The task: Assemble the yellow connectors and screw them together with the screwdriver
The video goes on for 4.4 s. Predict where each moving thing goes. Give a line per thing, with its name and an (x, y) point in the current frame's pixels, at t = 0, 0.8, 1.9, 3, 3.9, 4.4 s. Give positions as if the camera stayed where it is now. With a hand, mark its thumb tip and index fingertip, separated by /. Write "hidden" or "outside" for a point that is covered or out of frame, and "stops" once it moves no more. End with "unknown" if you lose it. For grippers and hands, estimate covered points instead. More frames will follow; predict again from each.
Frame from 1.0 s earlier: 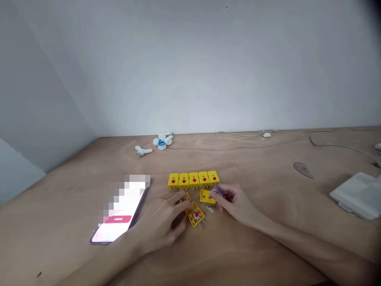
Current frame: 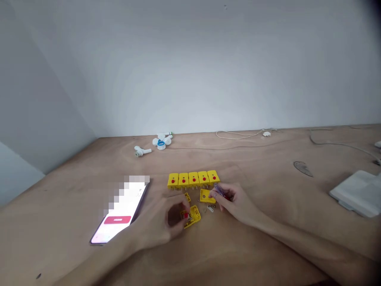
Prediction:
open yellow connector housing: (192, 217) (193, 216) (200, 223) (203, 225) (200, 217) (200, 216)
screwdriver with dark purple-red handle: (220, 191) (220, 191) (213, 211) (213, 210) (219, 202) (220, 206)
white insert with red button and metal pins: (186, 215) (188, 213) (196, 214) (198, 215) (196, 214) (195, 213)
left hand: (187, 219)/(187, 218) (189, 222)/(191, 213) (195, 221)/(200, 215) (196, 221)/(202, 217) (197, 224)/(195, 214) (193, 222)/(194, 219)
right hand: (210, 193)/(219, 204) (210, 192)/(220, 204) (204, 217)/(204, 219) (205, 217)/(204, 218) (210, 204)/(211, 206) (210, 208)/(212, 211)

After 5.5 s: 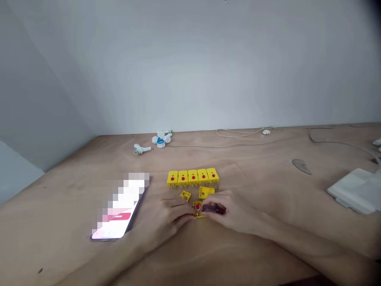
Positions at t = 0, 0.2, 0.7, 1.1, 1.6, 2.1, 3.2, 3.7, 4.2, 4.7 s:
screwdriver with dark purple-red handle: (214, 208) (214, 207) (219, 199) (220, 200) (221, 205) (222, 205) (220, 210) (247, 184) (242, 183) (221, 187)
left hand: (194, 213)/(197, 217) (194, 215)/(198, 216) (191, 216)/(198, 214) (190, 214)/(195, 216) (190, 213)/(194, 217) (190, 213)/(193, 217) (188, 214)/(192, 222) (189, 211)/(193, 213) (194, 224)/(194, 206) (193, 221)/(193, 206)
right hand: (204, 212)/(203, 212) (203, 211)/(205, 213) (208, 202)/(209, 205) (211, 204)/(212, 206) (217, 210)/(216, 214) (214, 209)/(208, 212) (210, 214)/(212, 215) (227, 180)/(244, 194) (224, 179)/(238, 193) (213, 188)/(217, 195)

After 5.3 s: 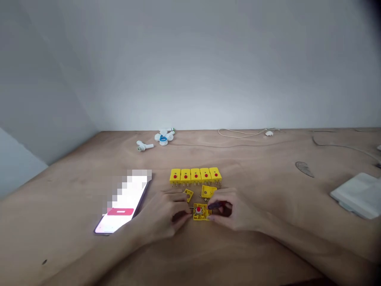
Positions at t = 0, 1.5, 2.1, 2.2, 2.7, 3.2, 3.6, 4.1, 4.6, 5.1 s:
screwdriver with dark purple-red handle: (220, 207) (220, 212) (220, 215) (221, 215) (221, 213) (220, 211) (219, 210) (218, 211) stops
left hand: (189, 213)/(188, 221) (187, 203)/(191, 210) (187, 195)/(186, 202) (189, 197)/(189, 204) (188, 204)/(188, 211) (189, 209)/(193, 214) (191, 211)/(195, 213) (196, 213)/(194, 213) (193, 208)/(195, 214) (194, 208)/(196, 214)
right hand: (209, 218)/(210, 212) (207, 221)/(199, 203) (206, 228)/(199, 210) (207, 229)/(200, 211) (209, 225)/(203, 213) (209, 227)/(200, 206) (208, 225)/(201, 206) (205, 225)/(200, 208) stops

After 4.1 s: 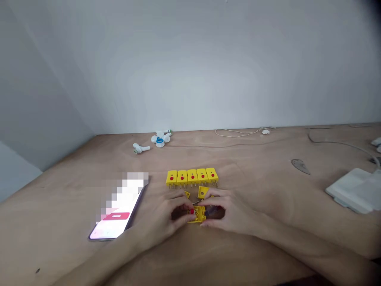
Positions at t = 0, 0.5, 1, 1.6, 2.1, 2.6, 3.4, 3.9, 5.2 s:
white insert with red button and metal pins: (192, 212) (191, 211) (192, 211) (191, 207) (192, 210) (192, 208) (191, 205) (186, 199) (191, 204)
left hand: (193, 214)/(191, 215) (190, 210)/(192, 215) (190, 209)/(193, 216) (192, 209)/(193, 212) (191, 210)/(193, 214) (191, 209)/(192, 212) (192, 208)/(192, 207) (188, 200)/(189, 201) (184, 202)/(185, 208)
right hand: (202, 227)/(197, 209) (201, 227)/(196, 210) (200, 226)/(195, 210) (202, 222)/(199, 207) (204, 221)/(202, 206) (205, 221)/(202, 208) (210, 209)/(204, 209) (207, 213)/(200, 208) (207, 223)/(199, 213)

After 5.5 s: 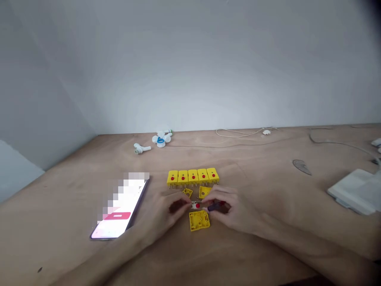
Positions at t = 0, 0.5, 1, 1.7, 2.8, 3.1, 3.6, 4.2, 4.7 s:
screwdriver with dark purple-red handle: (217, 207) (215, 211) (215, 212) (215, 207) (217, 204) (224, 179) (227, 201) (233, 225) (233, 225)
left hand: (190, 203)/(192, 207) (193, 205)/(195, 213) (190, 208)/(193, 209) (181, 193)/(185, 195) (195, 229)/(196, 214) (188, 202)/(191, 195) (186, 199)/(185, 177) (188, 201)/(187, 176) (178, 189)/(176, 201)
right hand: (208, 210)/(202, 207) (208, 210)/(197, 208) (210, 211)/(196, 208) (209, 208)/(201, 207) (206, 207)/(203, 203) (216, 180)/(215, 185) (214, 185)/(229, 196) (212, 193)/(207, 170) (211, 195)/(208, 195)

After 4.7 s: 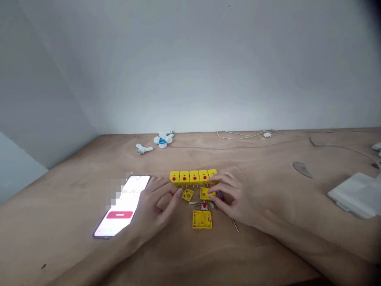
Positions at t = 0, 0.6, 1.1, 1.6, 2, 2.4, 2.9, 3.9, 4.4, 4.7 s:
white insert with red button and metal pins: (205, 206) (204, 206) (208, 200) (207, 204) (204, 208) (202, 209) (201, 211) stops
left hand: (180, 190)/(178, 201) (182, 196)/(177, 211) (193, 231)/(191, 214) (199, 225)/(193, 213) (193, 213)/(191, 216) (191, 210)/(191, 215) (192, 210)/(192, 215) (192, 212)/(191, 218) stops
right hand: (212, 196)/(209, 196) (206, 207)/(204, 207) (210, 200)/(209, 201) (209, 204)/(208, 205) (205, 209)/(202, 209) (203, 209)/(201, 209) (203, 212)/(200, 212) (202, 215)/(198, 215) stops

